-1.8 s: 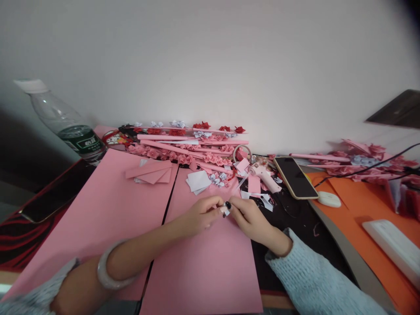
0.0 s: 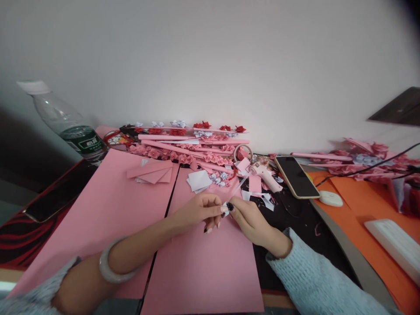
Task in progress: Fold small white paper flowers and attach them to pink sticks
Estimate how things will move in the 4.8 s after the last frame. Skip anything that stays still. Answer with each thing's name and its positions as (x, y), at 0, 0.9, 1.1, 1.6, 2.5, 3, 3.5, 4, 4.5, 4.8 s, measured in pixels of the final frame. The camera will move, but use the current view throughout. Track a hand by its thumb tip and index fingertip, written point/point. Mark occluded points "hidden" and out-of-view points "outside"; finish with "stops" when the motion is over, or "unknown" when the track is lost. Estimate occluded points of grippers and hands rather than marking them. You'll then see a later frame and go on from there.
small white paper flower: (225, 209) (224, 199) (225, 199) (222, 203) (222, 204) (222, 205) (217, 197) (215, 195) (219, 200) (222, 204)
left hand: (227, 208)/(220, 215) (223, 202)/(222, 199) (221, 199)/(221, 198) (224, 205)/(220, 196) (221, 207)/(225, 202) (222, 207)/(225, 202) (219, 200)/(220, 195) (217, 199)/(217, 192) (221, 203)/(223, 197) (221, 208)/(224, 198)
right hand: (230, 208)/(234, 218) (228, 197)/(232, 207) (228, 198)/(232, 207) (230, 205)/(229, 214) (228, 206)/(228, 210) (229, 204)/(229, 210) (230, 203)/(229, 207) (232, 201)/(228, 201) (231, 203)/(224, 199) (227, 205)/(227, 204)

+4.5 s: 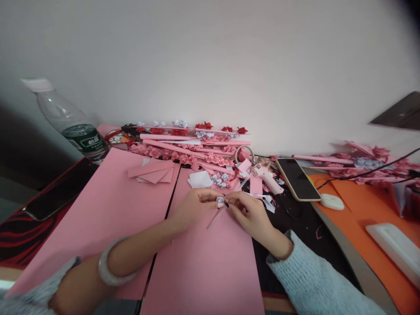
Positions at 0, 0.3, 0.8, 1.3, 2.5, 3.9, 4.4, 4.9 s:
small white paper flower: (220, 201) (223, 205) (225, 207) (224, 206) (225, 206) (224, 210) stops
left hand: (222, 204)/(225, 198) (223, 209)/(225, 199) (226, 210)/(223, 205) (226, 210)/(223, 206) (227, 211)/(223, 203) (225, 211)/(223, 210) stops
right hand: (232, 205)/(226, 200) (228, 206)/(229, 205) (227, 201)/(233, 208) stops

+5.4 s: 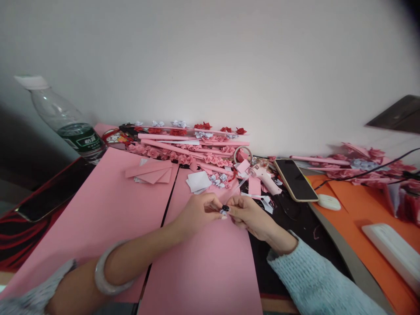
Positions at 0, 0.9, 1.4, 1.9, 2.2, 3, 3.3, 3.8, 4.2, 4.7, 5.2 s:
left hand: (225, 217)/(221, 213) (223, 210)/(222, 203) (223, 213)/(223, 206) (224, 212)/(222, 205) (225, 212)/(221, 205) (223, 215)/(222, 207) (224, 215)/(222, 207) (224, 214)/(221, 206) (225, 215)/(221, 206) (223, 208)/(222, 206) (225, 214)/(223, 205)
right hand: (224, 206)/(234, 211) (229, 203)/(229, 205) (227, 205)/(230, 210) (229, 199)/(233, 207) (227, 204)/(231, 208) (225, 205)/(233, 211) (225, 204)/(233, 209) (224, 205)/(234, 210) (227, 206)/(235, 212) (234, 193)/(239, 204) (227, 207)/(228, 209)

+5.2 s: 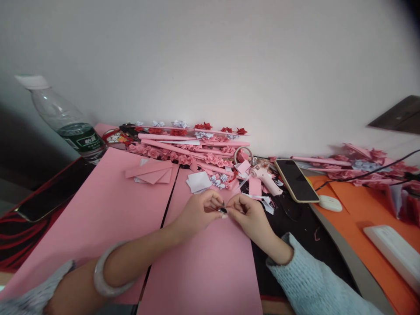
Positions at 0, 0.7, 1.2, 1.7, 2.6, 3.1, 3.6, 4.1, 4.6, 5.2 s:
small white paper flower: (222, 212) (223, 214) (224, 215) (224, 212) (224, 202) (225, 201) (226, 201) (224, 202) (216, 194) (216, 194)
left hand: (225, 215)/(223, 206) (226, 218)/(223, 210) (227, 220)/(225, 210) (227, 217)/(220, 205) (224, 202)/(223, 198) (224, 203)/(223, 200) (225, 203)/(225, 200) (224, 206)/(226, 200) (218, 199)/(216, 189) (218, 199)/(217, 192)
right hand: (228, 208)/(229, 210) (226, 208)/(234, 214) (226, 209)/(236, 215) (228, 204)/(234, 208) (231, 207)/(229, 203) (233, 208)/(230, 202) (234, 207)/(231, 204) (232, 206)/(229, 203) (255, 188)/(250, 176) (265, 184)/(269, 172)

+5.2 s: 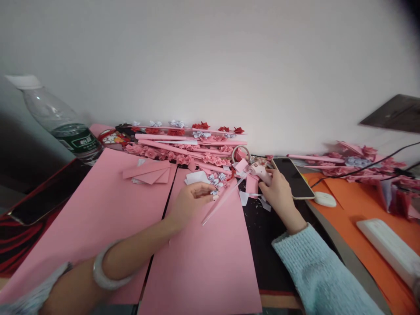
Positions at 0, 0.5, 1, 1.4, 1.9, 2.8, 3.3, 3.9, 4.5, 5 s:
pink hot glue gun: (262, 173) (269, 166) (247, 188) (246, 189) (245, 189) (245, 189) (249, 186) (252, 184) (250, 187) (250, 187)
left hand: (217, 197)/(216, 190) (212, 193)/(212, 183) (211, 191)/(210, 180) (210, 192)/(210, 181) (209, 192)/(211, 181) (210, 192)/(210, 181) (211, 192)/(209, 185) (211, 192)/(208, 187) stops
right hand: (263, 182)/(267, 170) (265, 176)/(264, 177) (243, 199)/(245, 199) (242, 198)/(238, 195) (242, 198)/(234, 188) (242, 198)/(244, 200) (243, 195)/(243, 195) (247, 191)/(246, 196) (245, 195)/(246, 199) (244, 196)/(239, 190)

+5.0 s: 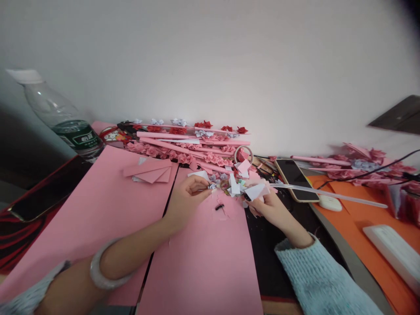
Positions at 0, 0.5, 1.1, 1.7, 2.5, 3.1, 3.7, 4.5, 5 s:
small white paper flower: (213, 186) (213, 186) (212, 186) (212, 186) (212, 186) (216, 192) (223, 202) (220, 194) (223, 191)
pink hot glue gun: (253, 189) (253, 189) (252, 189) (252, 189) (257, 179) (260, 174) (260, 179) stops
left hand: (212, 191)/(207, 187) (212, 191)/(207, 187) (211, 191)/(207, 187) (212, 191)/(208, 187) (213, 190)/(206, 186) (216, 195)/(209, 190) (224, 204)/(219, 199) (221, 194)/(214, 192) (223, 193)/(218, 190)
right hand: (246, 198)/(241, 191) (247, 199)/(243, 195) (247, 198)/(247, 199) (247, 199)/(247, 200) unknown

